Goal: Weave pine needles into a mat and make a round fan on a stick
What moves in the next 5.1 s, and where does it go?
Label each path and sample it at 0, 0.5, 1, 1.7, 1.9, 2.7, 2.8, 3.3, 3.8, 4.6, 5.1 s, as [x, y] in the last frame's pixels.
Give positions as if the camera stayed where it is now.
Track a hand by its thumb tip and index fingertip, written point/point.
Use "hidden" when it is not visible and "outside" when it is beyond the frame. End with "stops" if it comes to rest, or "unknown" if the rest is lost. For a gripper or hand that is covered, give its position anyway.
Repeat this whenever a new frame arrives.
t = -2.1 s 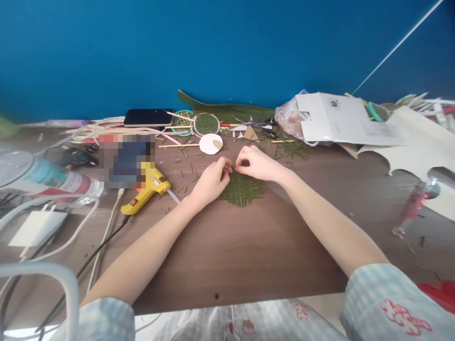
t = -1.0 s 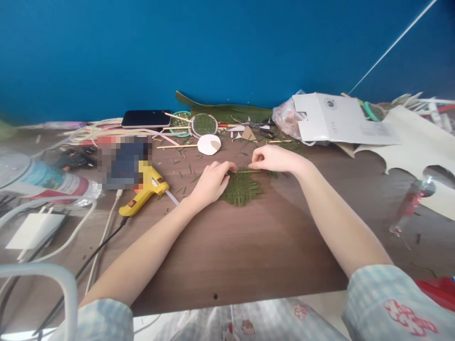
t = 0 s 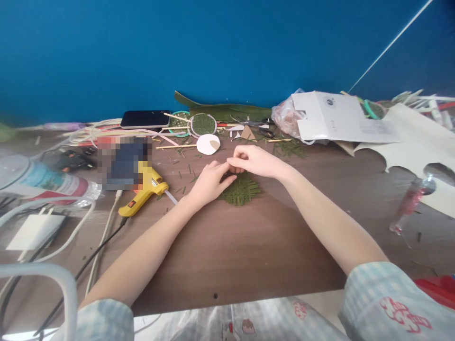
right hand: [228, 161]/[236, 166] [244, 166]/[240, 167] [245, 173]/[241, 170] [246, 173]/[241, 172] [245, 173]/[241, 172] [242, 177]/[241, 172] [242, 177]/[241, 172] [242, 177]/[241, 172] [241, 177]/[240, 171] [243, 174]/[240, 174] [242, 172]/[240, 174]

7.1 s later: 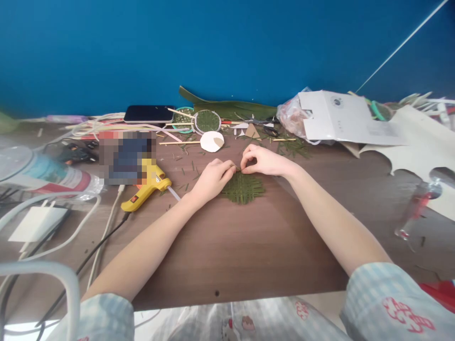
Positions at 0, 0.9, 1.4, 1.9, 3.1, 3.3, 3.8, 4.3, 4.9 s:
left hand: [234, 168]/[235, 175] [233, 176]/[238, 172] [234, 178]/[239, 172] [233, 178]/[240, 172] [233, 177]/[245, 169] stops
right hand: [243, 172]/[242, 172] [249, 168]/[247, 165] [251, 172]/[249, 170] [250, 172]/[248, 172] [239, 155]/[240, 161] [244, 152]/[241, 159] [248, 158]/[243, 159] [257, 164]/[253, 167] [253, 173]/[254, 173]

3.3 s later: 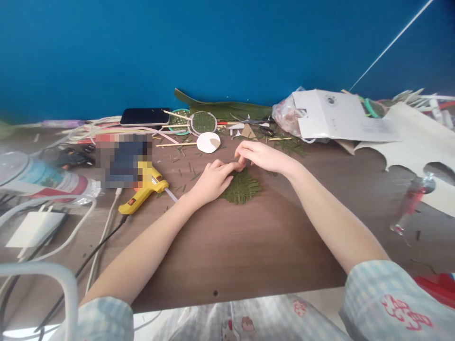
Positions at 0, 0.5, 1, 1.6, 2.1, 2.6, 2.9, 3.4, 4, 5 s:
left hand: [229, 178]/[240, 170] [230, 178]/[241, 167] [229, 178]/[239, 169] [230, 178]/[238, 168] [230, 178]/[239, 168] [230, 178]/[238, 168] [229, 178]/[239, 164] stops
right hand: [239, 152]/[237, 159] [244, 159]/[239, 159] [253, 164]/[249, 167] [250, 173]/[251, 173] [250, 172]/[245, 166] [243, 168]/[245, 167] [239, 171]/[244, 171] [235, 163]/[245, 173] [245, 168]/[246, 170] [248, 164]/[251, 167]

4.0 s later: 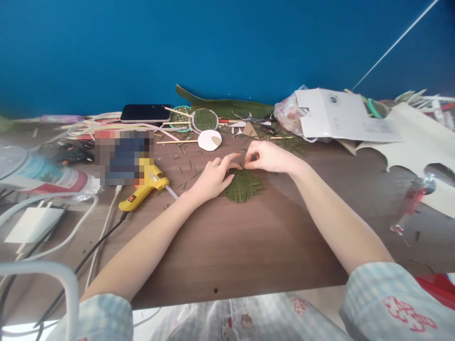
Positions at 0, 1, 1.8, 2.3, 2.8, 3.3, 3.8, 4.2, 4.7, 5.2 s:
left hand: [231, 176]/[240, 158] [230, 176]/[240, 159] [231, 176]/[239, 161] [231, 176]/[240, 160] [231, 176]/[243, 164] [231, 176]/[243, 169] [229, 176]/[243, 167] [229, 176]/[240, 160] [229, 176]/[238, 163] [230, 176]/[233, 161]
right hand: [246, 167]/[247, 168] [249, 162]/[252, 166] [244, 167]/[246, 168] [244, 165]/[244, 164] [250, 167]/[258, 168] [250, 162]/[257, 165] [256, 169]/[258, 168] stops

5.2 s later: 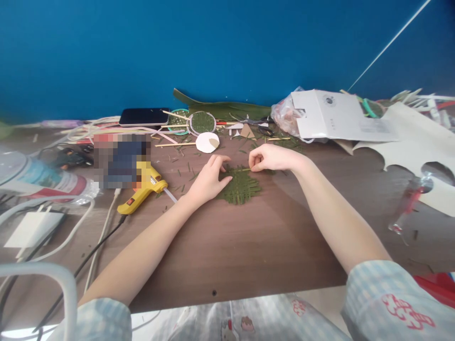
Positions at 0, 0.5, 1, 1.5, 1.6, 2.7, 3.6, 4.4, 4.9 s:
round paper fan on a wooden stick: [205, 143] [205, 143] [205, 143] [205, 143] [205, 143] [206, 136] [232, 184] stops
left hand: [228, 178]/[231, 163] [214, 166]/[223, 160] [202, 164]/[208, 162] [198, 164]/[193, 163] [197, 162]/[192, 159] [183, 140]/[185, 142] [209, 198]/[211, 200] [218, 199]/[220, 199] [217, 201]/[221, 200]
right hand: [254, 171]/[253, 170] [260, 144]/[255, 143] [252, 158]/[250, 159] [256, 156]/[256, 157] [257, 156]/[256, 157] [249, 151]/[244, 151] stops

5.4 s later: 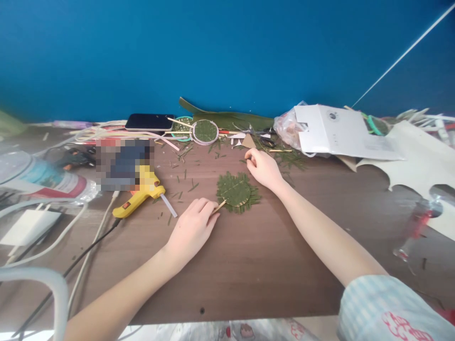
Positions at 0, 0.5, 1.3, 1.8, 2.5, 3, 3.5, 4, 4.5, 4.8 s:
round paper fan on a wooden stick: [235, 194] [234, 194] [234, 194] [227, 177] [233, 192] stops
yellow hot glue gun: [144, 189] [144, 189] [144, 189] [144, 189] [144, 189] [151, 189] [166, 194] [182, 193] [197, 197] [195, 197]
left hand: [215, 212]/[216, 213] [210, 213]/[200, 218] [208, 216]/[203, 220] [207, 209]/[203, 218] [184, 200]/[182, 206] [147, 203]/[143, 190] [159, 209]/[159, 192] [192, 201]/[191, 207] [205, 204]/[197, 221] [204, 205]/[192, 223]

